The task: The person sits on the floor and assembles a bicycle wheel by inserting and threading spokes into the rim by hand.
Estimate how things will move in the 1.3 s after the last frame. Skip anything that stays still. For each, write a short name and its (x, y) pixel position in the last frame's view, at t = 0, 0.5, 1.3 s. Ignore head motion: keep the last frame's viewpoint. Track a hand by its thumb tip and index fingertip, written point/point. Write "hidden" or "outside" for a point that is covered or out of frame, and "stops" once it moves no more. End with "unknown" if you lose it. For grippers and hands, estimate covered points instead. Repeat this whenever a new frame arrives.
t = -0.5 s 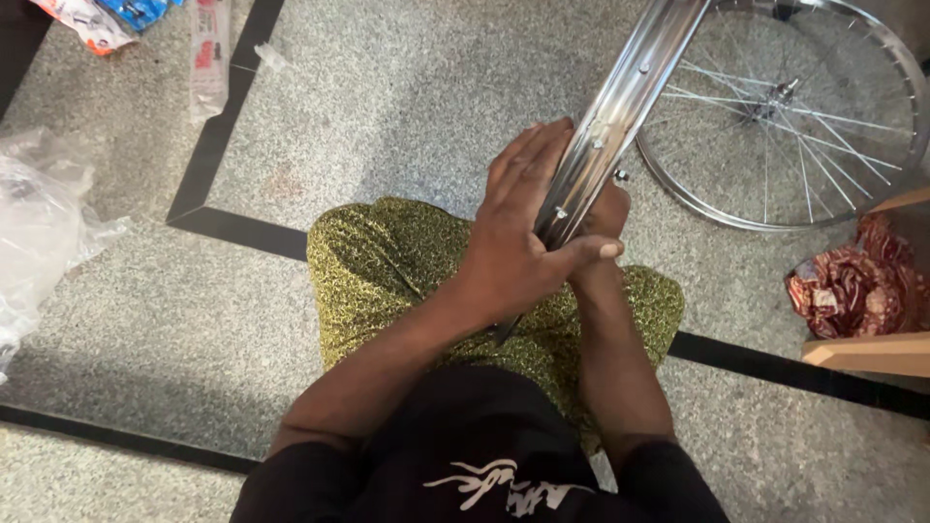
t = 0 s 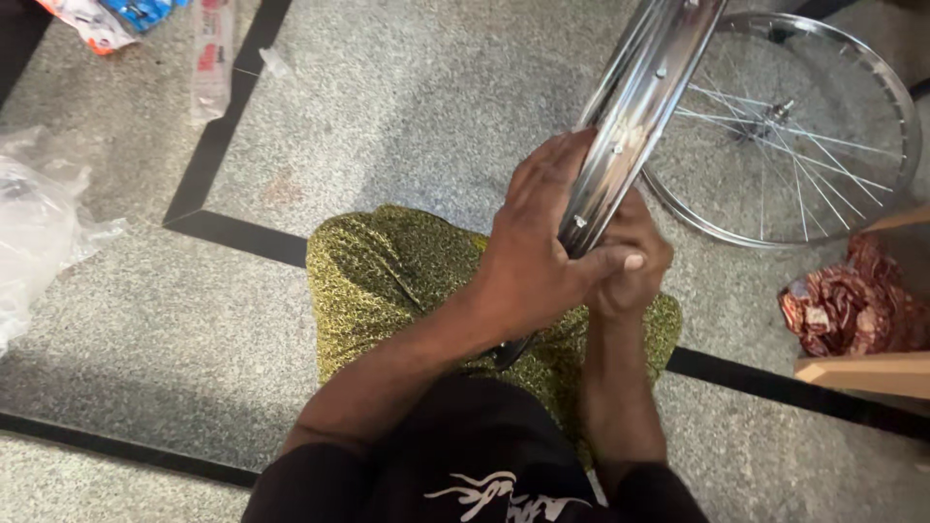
right hand: (613, 231)/(596, 219) (619, 216)/(598, 211) (601, 210)/(594, 195)

